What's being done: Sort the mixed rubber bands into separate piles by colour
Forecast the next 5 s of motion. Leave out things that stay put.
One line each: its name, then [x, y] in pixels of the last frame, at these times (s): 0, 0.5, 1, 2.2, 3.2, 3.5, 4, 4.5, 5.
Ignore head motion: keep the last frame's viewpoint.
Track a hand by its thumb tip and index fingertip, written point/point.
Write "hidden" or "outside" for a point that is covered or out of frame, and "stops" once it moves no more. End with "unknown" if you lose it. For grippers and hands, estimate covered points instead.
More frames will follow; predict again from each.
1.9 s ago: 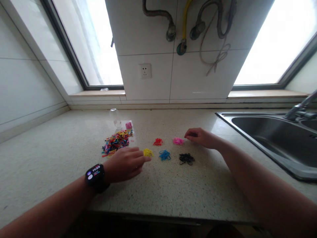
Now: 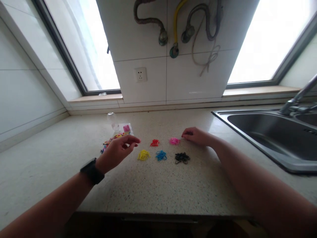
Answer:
pink rubber band: [138, 143] [157, 155] [156, 156] [174, 141] hidden hidden hidden hidden hidden
left hand: [136, 144]/[140, 142] [143, 151]/[147, 149] [156, 159]/[155, 159] [175, 142]/[171, 144] [167, 209]/[174, 209] [168, 210]/[174, 208] [168, 215]/[174, 207] [171, 212]/[172, 206] [170, 211]/[172, 205]
right hand: [183, 137]/[183, 138] [183, 137]/[182, 138] [182, 137]/[181, 138] [183, 138]/[182, 139] [182, 138]/[182, 139] [180, 133]/[178, 134] [134, 143]/[132, 143] [121, 142]/[120, 142] [122, 141]/[122, 141]

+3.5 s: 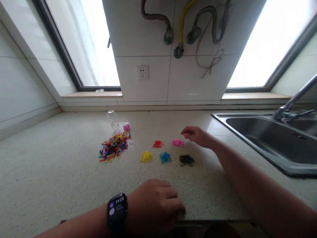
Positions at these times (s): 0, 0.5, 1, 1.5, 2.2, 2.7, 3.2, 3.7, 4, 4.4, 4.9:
blue rubber band: hidden hidden hidden hidden [131, 142] [160, 147] [160, 155] [163, 160] [161, 160] hidden hidden
red rubber band: hidden hidden hidden hidden [133, 140] [162, 145] [162, 153] [163, 150] [164, 148] [165, 147] [164, 140]
left hand: [176, 216]/[183, 214] [177, 221]/[182, 212] [179, 218]/[179, 211] [179, 217]/[180, 210] [176, 220]/[181, 211] [162, 166]/[166, 168] [160, 156]/[161, 164] [163, 161]/[161, 164] [160, 162]/[158, 162] [160, 162]/[158, 162] [167, 181]/[162, 183]
right hand: [184, 135]/[181, 135] [137, 144]/[135, 143] [122, 142]/[121, 142] [123, 141]/[123, 141] [135, 140]/[134, 140] [164, 146]/[163, 146] [164, 153]/[165, 154] [167, 150]/[167, 150] [168, 148]/[167, 149] [168, 148]/[168, 148] [168, 140]/[167, 140]

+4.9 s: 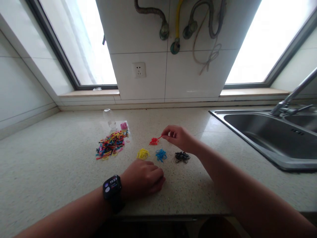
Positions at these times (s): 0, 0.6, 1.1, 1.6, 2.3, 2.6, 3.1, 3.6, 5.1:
pink rubber band: hidden hidden hidden hidden [120, 150] [120, 150] [132, 147] [170, 138] hidden
left hand: [162, 178]/[157, 180] [163, 181]/[157, 182] [162, 183]/[157, 184] [157, 181]/[149, 183] [120, 150]/[114, 151] [121, 150]/[114, 152] [131, 147]/[127, 148] [169, 137]/[166, 137] [157, 193]/[160, 194]
right hand: [163, 137]/[163, 137] [157, 140]/[158, 140] [179, 125]/[179, 127] [182, 131]/[182, 133] stops

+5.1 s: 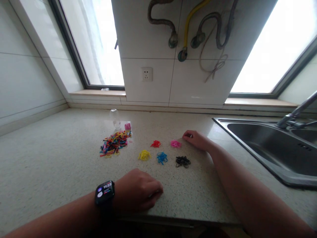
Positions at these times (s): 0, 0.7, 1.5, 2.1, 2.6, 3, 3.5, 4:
black rubber band: hidden hidden hidden [125, 141] [169, 134] [183, 155] [184, 162] hidden
right hand: [184, 138]/[184, 139] [182, 134]/[182, 135] [127, 145]/[125, 145] [126, 144]/[126, 144] [171, 136]/[171, 138] [187, 158]/[186, 159] [189, 165]/[188, 166] [188, 166]/[189, 167]

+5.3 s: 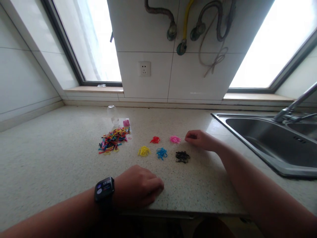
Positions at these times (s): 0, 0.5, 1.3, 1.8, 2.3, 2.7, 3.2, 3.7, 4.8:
yellow rubber band: hidden hidden hidden [123, 136] [128, 138] [141, 145] hidden hidden hidden
left hand: [155, 191]/[158, 193] [156, 191]/[159, 191] [126, 142]/[126, 142] [121, 143]/[119, 144] [128, 139]/[126, 139] [142, 146]/[139, 146] [155, 159]/[156, 160] [154, 155]/[154, 157] [153, 158]/[156, 157]

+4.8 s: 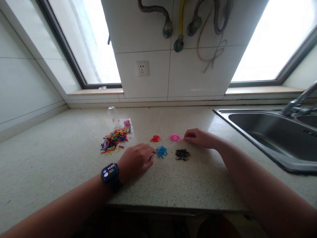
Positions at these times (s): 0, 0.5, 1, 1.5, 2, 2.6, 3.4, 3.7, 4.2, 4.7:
pink rubber band: hidden [129, 138] [129, 138] [127, 139] [129, 137] [178, 132] [180, 137] hidden hidden hidden
left hand: [153, 157]/[156, 155] [157, 190]/[158, 190] [158, 191]/[157, 190] [158, 192]/[156, 189] [158, 193]/[155, 190] [156, 190]/[156, 190] [156, 189]/[156, 191] [156, 190]/[156, 190] [144, 163]/[146, 163] [121, 139]/[120, 137]
right hand: [184, 139]/[185, 141] [185, 139]/[186, 141] [156, 132]/[156, 133] [129, 139]/[131, 138] [130, 138]/[132, 137] [178, 130]/[179, 132] [182, 136]/[183, 138] stops

